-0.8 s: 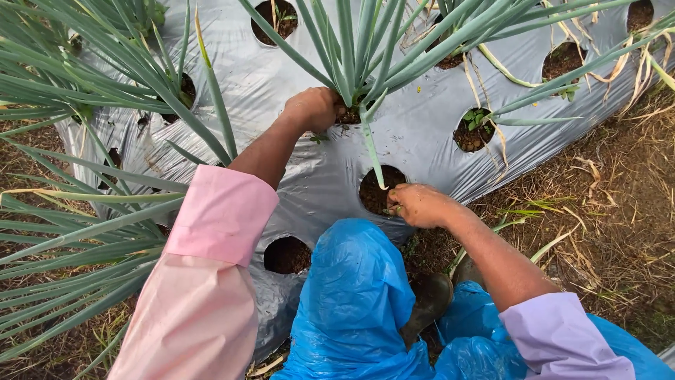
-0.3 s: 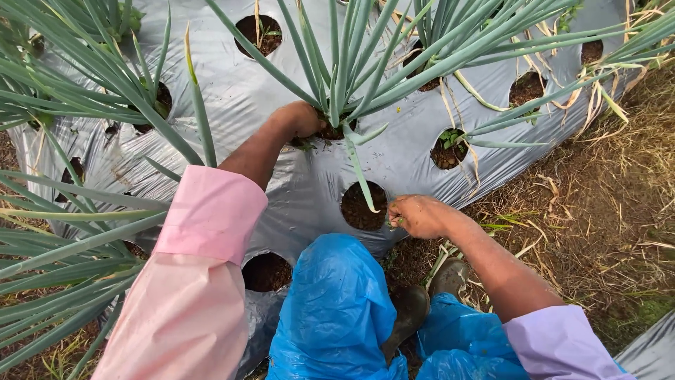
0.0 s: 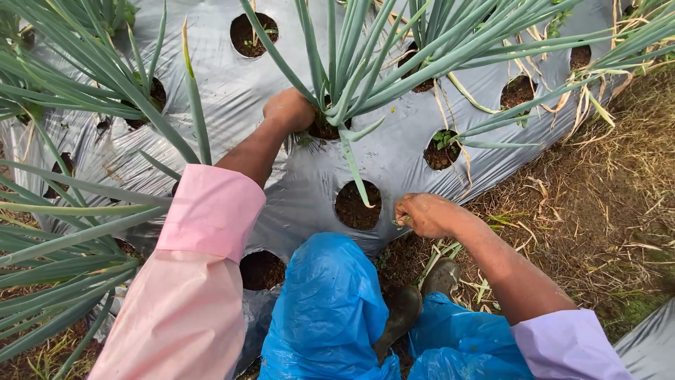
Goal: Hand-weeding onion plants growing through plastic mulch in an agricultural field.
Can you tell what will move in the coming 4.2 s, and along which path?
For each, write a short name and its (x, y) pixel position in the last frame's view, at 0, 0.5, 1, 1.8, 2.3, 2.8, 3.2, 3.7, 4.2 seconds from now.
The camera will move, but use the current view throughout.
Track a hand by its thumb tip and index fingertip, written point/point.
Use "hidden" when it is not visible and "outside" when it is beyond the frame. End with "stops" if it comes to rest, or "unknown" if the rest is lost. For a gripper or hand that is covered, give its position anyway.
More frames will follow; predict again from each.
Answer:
small green weed sprig: (402, 221) (441, 232) (436, 229) hidden hidden hidden hidden hidden hidden
left hand: (314, 107)/(305, 109) (308, 106)/(305, 108) (298, 92)/(297, 103) outside outside outside (321, 375)/(333, 331) unknown
right hand: (403, 219)/(405, 220) (445, 234)/(441, 227) (441, 230)/(438, 230) (392, 240)/(379, 207) (372, 240)/(367, 216) (369, 246)/(360, 222) (437, 304)/(422, 292) (406, 348)/(395, 292) (351, 349)/(359, 298)

